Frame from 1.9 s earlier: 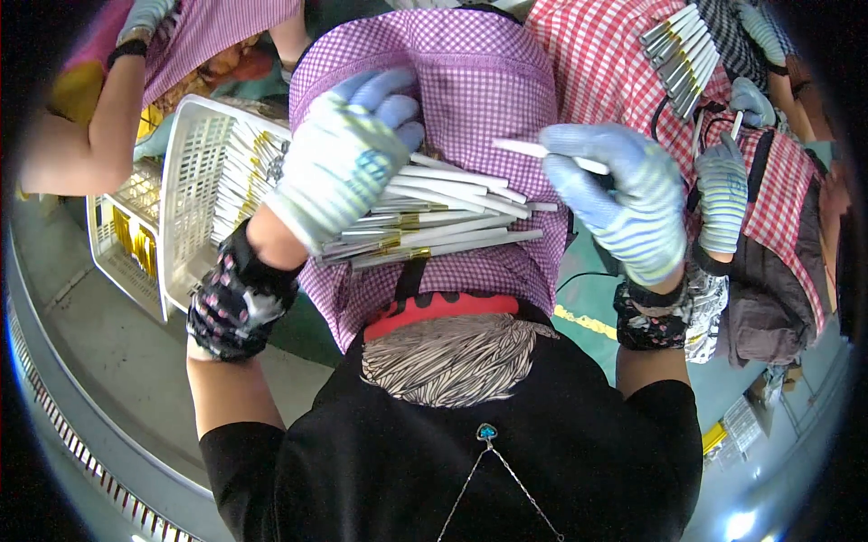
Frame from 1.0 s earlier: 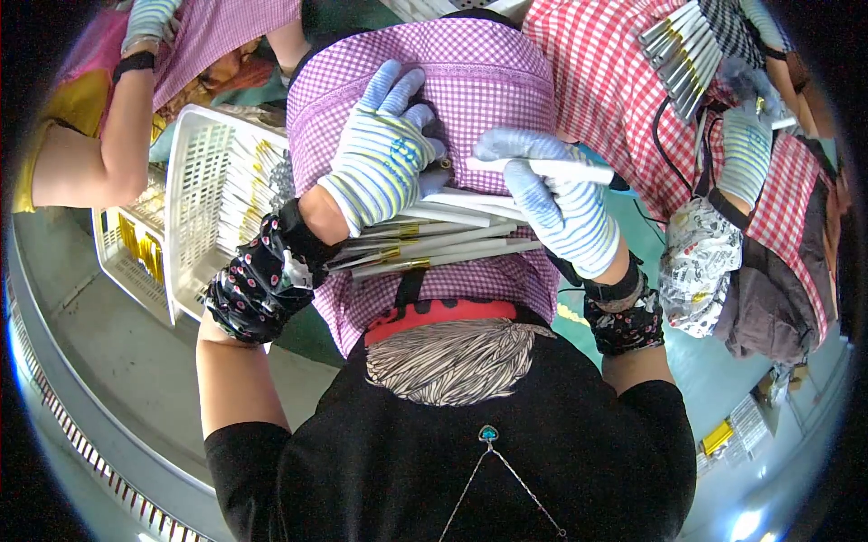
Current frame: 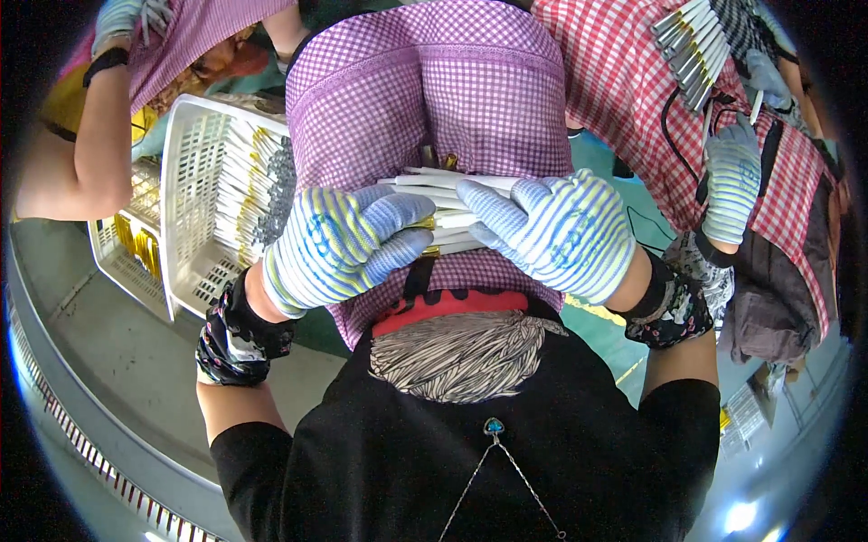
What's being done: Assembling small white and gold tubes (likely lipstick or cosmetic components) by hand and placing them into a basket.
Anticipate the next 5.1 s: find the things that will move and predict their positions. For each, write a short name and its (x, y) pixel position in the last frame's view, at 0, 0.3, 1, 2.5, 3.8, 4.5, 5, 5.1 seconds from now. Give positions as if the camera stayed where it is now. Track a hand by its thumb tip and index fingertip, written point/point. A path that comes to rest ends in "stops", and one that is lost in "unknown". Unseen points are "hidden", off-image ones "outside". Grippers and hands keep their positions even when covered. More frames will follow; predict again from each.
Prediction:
white brush handle: (488, 218) (481, 254) (468, 252) (468, 252) hidden hidden hidden hidden
gold ferrule with clear sleeve: (415, 222) (423, 257) (371, 260) (371, 260) hidden hidden hidden hidden
white brush handle: hidden hidden hidden (436, 169) (485, 258) stops
gold ferrule with clear sleeve: hidden hidden hidden (350, 182) (388, 259) stops
white brush handle: hidden hidden hidden hidden hidden (502, 132) (491, 157) (488, 159)
left hand: (416, 244)/(420, 206) (421, 271)/(427, 240) (366, 203)/(369, 183) (367, 195)/(373, 158) (431, 151)/(435, 136) (412, 157)/(414, 140) (360, 185)/(361, 153) (356, 187)/(357, 155)
right hand: (488, 231)/(469, 182) (464, 262)/(461, 241) (429, 159)/(426, 136) (471, 176)/(461, 145) (488, 196)/(482, 182) (503, 151)/(491, 114) (496, 176)/(492, 145) (494, 176)/(492, 145)

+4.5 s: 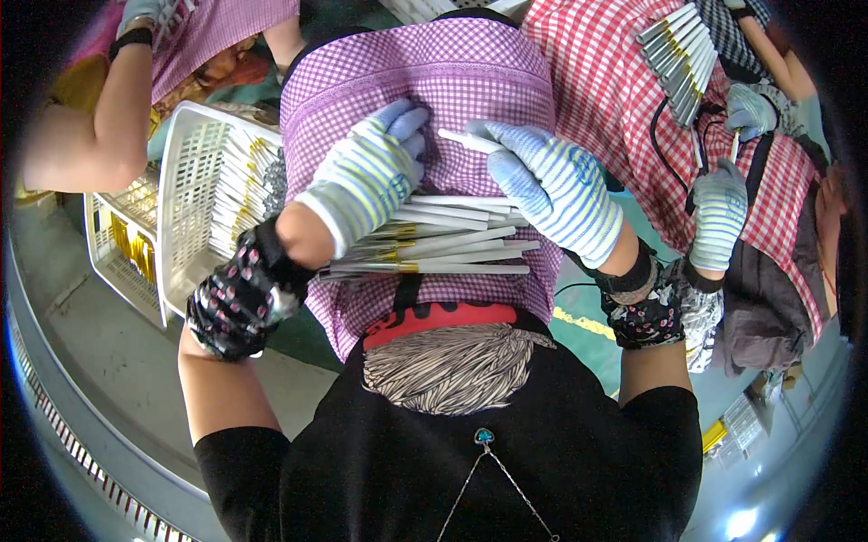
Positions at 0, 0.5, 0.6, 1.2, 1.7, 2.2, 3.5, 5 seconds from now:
white brush handle: (488, 146) (477, 170) (474, 173) (456, 230) (454, 236) hidden hidden hidden
gold ferrule with clear sleeve: hidden (382, 176) (380, 178) (389, 237) (388, 238) hidden hidden hidden
bunch of white and gold brushes: (414, 245) (414, 245) (414, 245) (414, 245) (414, 245) (411, 253) (415, 271) (424, 257)
left hand: (403, 171)/(405, 154) (350, 197)/(352, 166) (346, 199)/(348, 168) (383, 257)/(385, 222) (355, 245)/(359, 214) (371, 260)/(367, 190) (357, 298)/(348, 245) (266, 229)/(356, 191)
right hand: (488, 165)/(478, 129) (480, 189)/(478, 159) (479, 190)/(478, 160) (470, 239)/(464, 204) (458, 256)/(455, 230) (463, 264)/(429, 216) (451, 255)/(440, 236) (450, 260)/(432, 203)

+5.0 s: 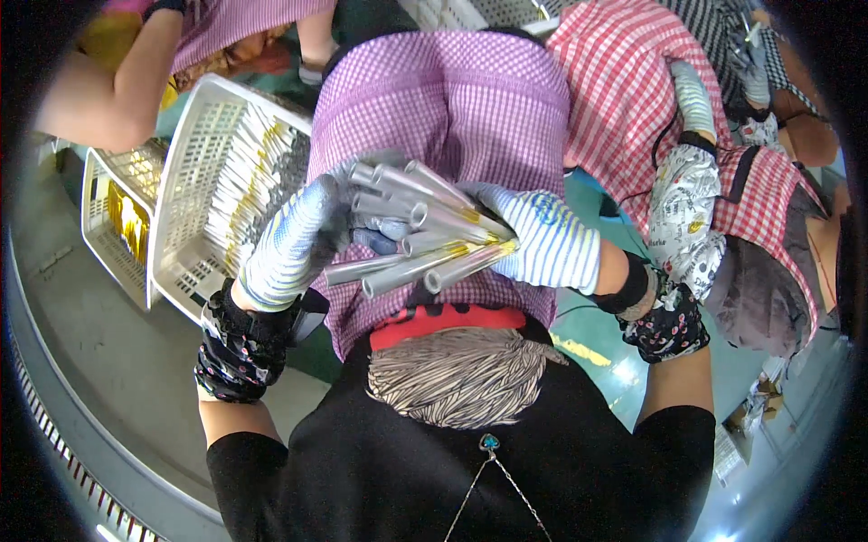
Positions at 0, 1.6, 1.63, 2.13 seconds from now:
bunch of white and gold brushes: (458, 233) (514, 194) (533, 193) (508, 177)
left hand: (323, 165)/(398, 163) (404, 59)/(424, 31) (390, 67)/(405, 41) (460, 106)/(437, 110)
right hand: (476, 245)/(461, 191) (501, 235)/(462, 219) (511, 227)/(469, 212) (488, 212)/(443, 186)

